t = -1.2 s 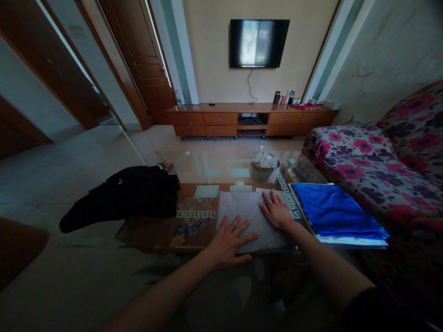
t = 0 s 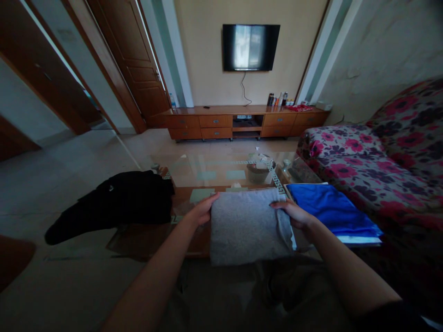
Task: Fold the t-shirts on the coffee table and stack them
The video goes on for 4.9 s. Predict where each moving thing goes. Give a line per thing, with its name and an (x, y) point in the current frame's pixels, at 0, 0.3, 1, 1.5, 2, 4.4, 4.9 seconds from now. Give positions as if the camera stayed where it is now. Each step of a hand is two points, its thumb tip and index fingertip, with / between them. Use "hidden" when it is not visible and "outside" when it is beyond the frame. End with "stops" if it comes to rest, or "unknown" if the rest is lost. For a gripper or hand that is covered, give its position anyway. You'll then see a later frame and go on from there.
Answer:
folded grey t-shirt: (249, 226) (249, 227) (255, 230) (276, 213) (326, 184) hidden (338, 212)
left hand: (223, 194)/(227, 200) (216, 191)/(224, 194) (219, 217)/(221, 218) (214, 226)/(212, 227) (217, 227)/(212, 226) (216, 225)/(213, 222) (159, 196)/(145, 189)
right hand: (272, 207)/(268, 202) (270, 205)/(269, 204) (272, 209)/(274, 209) (283, 176)/(290, 177) (329, 148)/(342, 145) unknown

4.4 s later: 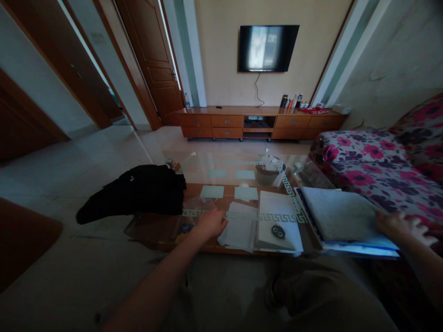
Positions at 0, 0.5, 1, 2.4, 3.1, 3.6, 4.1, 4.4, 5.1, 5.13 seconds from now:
black t-shirt with patterned band and pocket: (145, 184) (145, 184) (144, 187) (249, 207) (238, 200) (241, 204) (239, 205) (237, 204) stops
left hand: (226, 220)/(223, 218) (174, 188)/(163, 181) (141, 190)/(133, 185) (230, 204)/(227, 198) (246, 230)/(243, 209) (225, 201)/(224, 198) (221, 192)/(221, 193) (223, 194)/(224, 191) (204, 188)/(205, 182) (205, 189)/(204, 181)

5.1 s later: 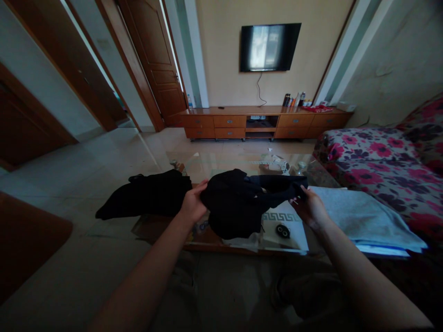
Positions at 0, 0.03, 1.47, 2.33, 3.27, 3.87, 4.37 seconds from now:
black t-shirt with patterned band and pocket: (242, 200) (242, 201) (249, 205) (240, 217) (236, 216) (243, 213) (250, 214)
left hand: (209, 187)/(209, 181) (210, 188)/(209, 181) (188, 189)/(187, 186) (220, 212)/(220, 208) unknown

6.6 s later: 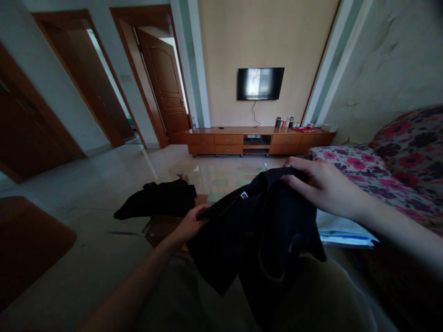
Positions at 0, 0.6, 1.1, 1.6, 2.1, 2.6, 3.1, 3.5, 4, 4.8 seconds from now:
black t-shirt with patterned band and pocket: (260, 231) (260, 241) (257, 233) (252, 218) (244, 201) (241, 205) (238, 210) (239, 210) (239, 208) (236, 214)
left hand: (214, 219)/(214, 212) (171, 187)/(172, 185) (156, 185)/(161, 186) (133, 159)/(146, 151) (178, 154)/(181, 152) (207, 167)/(206, 167) (212, 179)/(211, 177) (226, 182)/(226, 177) (221, 182)/(221, 180) (191, 198)/(185, 200)

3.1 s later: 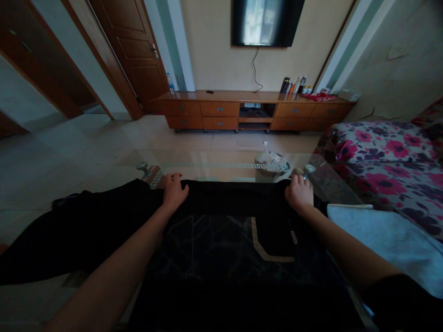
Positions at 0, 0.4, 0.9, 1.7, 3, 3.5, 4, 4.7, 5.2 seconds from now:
black t-shirt with patterned band and pocket: (234, 247) (234, 244) (234, 245) (231, 270) (232, 263) (232, 259) (231, 258) (240, 264) (239, 260)
left hand: (189, 185)/(186, 179) (212, 190)/(212, 180) (203, 194)/(203, 187) (138, 239)/(130, 238) (137, 205)/(135, 194) (143, 219)/(140, 215) (141, 216)/(132, 213) (207, 238)/(212, 224) (164, 241)/(163, 231)
right hand: (286, 186)/(287, 182) (263, 188)/(262, 179) (265, 194)/(266, 186) (278, 279)/(277, 254) (274, 278)/(267, 257) stops

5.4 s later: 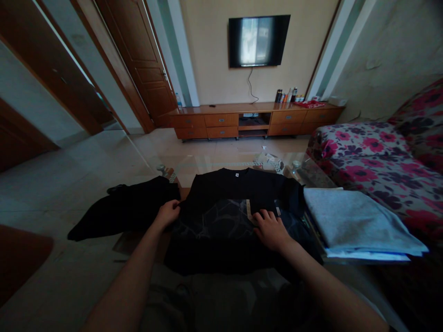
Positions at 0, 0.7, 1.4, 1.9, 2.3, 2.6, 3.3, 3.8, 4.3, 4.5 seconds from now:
left hand: (180, 208)/(183, 208) (177, 210)/(180, 207) (201, 207)/(194, 202) (204, 208)/(200, 196) stops
right hand: (258, 228)/(255, 217) (257, 228)/(255, 217) (275, 202)/(277, 198) (300, 193)/(303, 193) (317, 185)/(323, 185) (286, 187)/(285, 181) (281, 205)/(279, 192) (294, 208)/(294, 201) (300, 204)/(297, 202) (278, 191)/(275, 185)

